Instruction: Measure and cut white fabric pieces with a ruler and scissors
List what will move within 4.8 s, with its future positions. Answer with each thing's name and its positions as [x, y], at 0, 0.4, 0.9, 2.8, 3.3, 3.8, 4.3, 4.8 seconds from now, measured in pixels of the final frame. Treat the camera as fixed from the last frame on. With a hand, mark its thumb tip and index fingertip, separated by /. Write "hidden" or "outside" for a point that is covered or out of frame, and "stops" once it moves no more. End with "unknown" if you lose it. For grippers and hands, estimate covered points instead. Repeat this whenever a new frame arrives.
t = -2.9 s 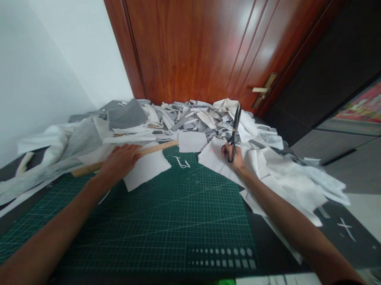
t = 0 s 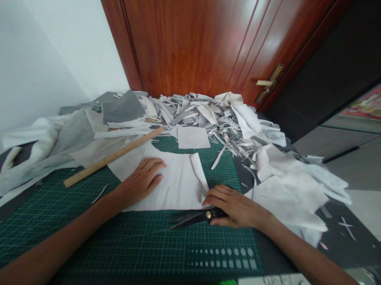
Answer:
black tailor scissors: [207, 215] [219, 196] [246, 159] [256, 168] stops
wooden ruler: [118, 155] [118, 155] [118, 155] hidden [121, 145] [172, 195] [191, 205] [180, 207]
white ribbed fabric rectangle: [170, 182] [172, 181] [172, 182] [184, 201] [193, 199] stops
pink tailor's chalk: hidden hidden hidden [179, 196] [212, 183] [211, 191] [210, 186] [211, 181]
right hand: [210, 227]/[203, 208] [222, 203]/[216, 190] [245, 166]/[244, 158] [178, 197]/[180, 198] [213, 186]/[207, 186] [211, 195]/[207, 196] [211, 189]/[204, 187] [211, 185]/[206, 183]

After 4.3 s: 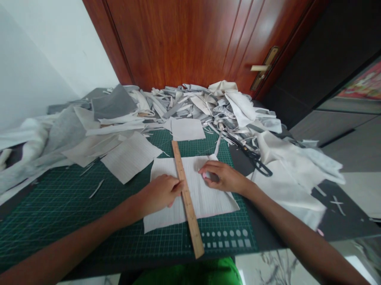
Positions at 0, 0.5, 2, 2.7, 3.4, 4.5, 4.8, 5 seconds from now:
wooden ruler: [186, 194] [175, 197] [177, 195] [166, 201] [163, 186] [158, 183] [146, 185] [155, 183]
white ribbed fabric rectangle: [190, 189] [190, 189] [190, 189] [190, 189] [190, 189] [178, 191] [167, 192] [169, 192]
pink tailor's chalk: [204, 175] [205, 170] [206, 167] [214, 159] [210, 155] [214, 160] [210, 165] [210, 165]
left hand: [187, 182]/[176, 198] [178, 188]/[167, 200] [181, 198]/[181, 169] [164, 198]/[183, 193] [169, 188]/[185, 177] [159, 187]/[176, 175] [150, 188]/[165, 179] [165, 185]/[177, 179]
right hand: [206, 179]/[198, 176] [206, 174]/[201, 173] [206, 170]/[205, 171] [212, 161]/[212, 162] [210, 156]/[210, 158] [213, 162]/[212, 163] [209, 169]/[208, 169] [210, 167]/[209, 168]

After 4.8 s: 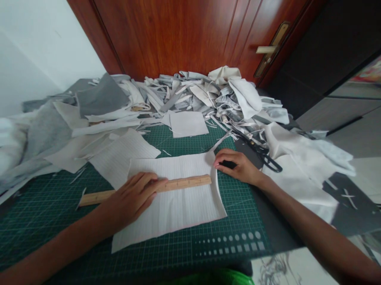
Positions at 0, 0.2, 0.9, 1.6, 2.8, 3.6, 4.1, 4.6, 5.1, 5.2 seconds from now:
wooden ruler: [147, 190] [157, 188] [183, 183] [186, 177] [197, 196] [197, 181] [195, 180] [201, 177] stops
white ribbed fabric rectangle: [171, 196] [174, 196] [185, 190] [184, 187] [195, 203] [195, 199] [197, 202] stops
pink tailor's chalk: [217, 165] [217, 164] [221, 160] [221, 158] [232, 145] [212, 166] [225, 154] [226, 154] [212, 165] [212, 166]
narrow white fabric strip: [220, 142] [220, 142] [220, 142] [220, 142] [228, 135] [234, 140] stops
left hand: [152, 192]/[167, 181] [168, 189]/[181, 181] [195, 195]/[207, 187] [194, 227]/[207, 194] [202, 261]/[220, 220] [193, 206]/[210, 189] [194, 212]/[210, 190] [200, 208]/[215, 185] [200, 211]/[209, 190] [200, 212]/[210, 190]
right hand: [217, 168]/[215, 169] [217, 167]/[216, 167] [220, 161]/[219, 162] [221, 162]/[220, 162] [232, 146]/[231, 147] [214, 167]/[210, 169] [223, 155]/[224, 158] [223, 154]/[225, 158] [211, 166]/[210, 169] [212, 167]/[210, 169]

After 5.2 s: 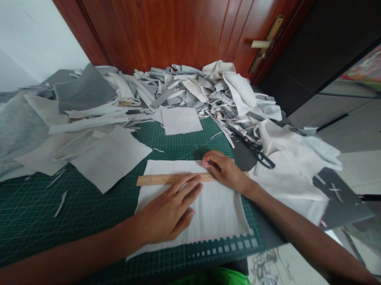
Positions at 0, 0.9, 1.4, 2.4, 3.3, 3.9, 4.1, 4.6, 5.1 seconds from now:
pink tailor's chalk: [205, 164] [203, 165] [215, 153] [148, 170] [146, 170] [149, 171] [153, 170] [156, 170] [158, 170]
right hand: [205, 165]/[203, 168] [204, 166]/[202, 169] [212, 153]/[212, 153] [148, 172]/[147, 174] [149, 171]/[147, 176] [152, 170]/[151, 176] [156, 170]/[157, 176] [159, 170]/[159, 176] [159, 170]/[160, 176]

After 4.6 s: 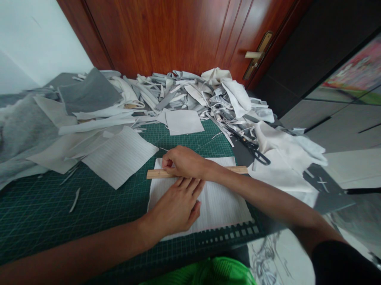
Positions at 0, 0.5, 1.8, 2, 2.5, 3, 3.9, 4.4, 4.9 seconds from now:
pink tailor's chalk: [164, 167] [166, 167] [176, 167] [176, 167] [187, 166] [199, 166] [232, 165] [232, 158] [159, 166]
right hand: [167, 167]/[167, 172] [167, 167]/[168, 172] [180, 168]/[178, 172] [181, 168]/[179, 172] [189, 168]/[188, 171] [198, 170]/[199, 171] [233, 168]/[232, 169] [230, 159]/[230, 161] [161, 166]/[159, 170]

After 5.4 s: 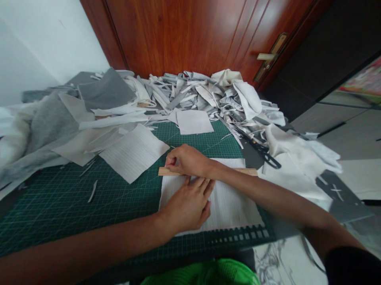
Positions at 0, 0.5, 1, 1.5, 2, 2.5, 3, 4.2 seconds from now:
pink tailor's chalk: [168, 166] [198, 166] [215, 165] [195, 164] [191, 165] [188, 165] [172, 165] [164, 166]
right hand: [169, 166]/[169, 170] [197, 168]/[198, 171] [214, 169]/[215, 169] [196, 166]/[195, 169] [193, 167]/[190, 169] [189, 166]/[188, 171] [174, 165]/[174, 172] [166, 164]/[166, 171]

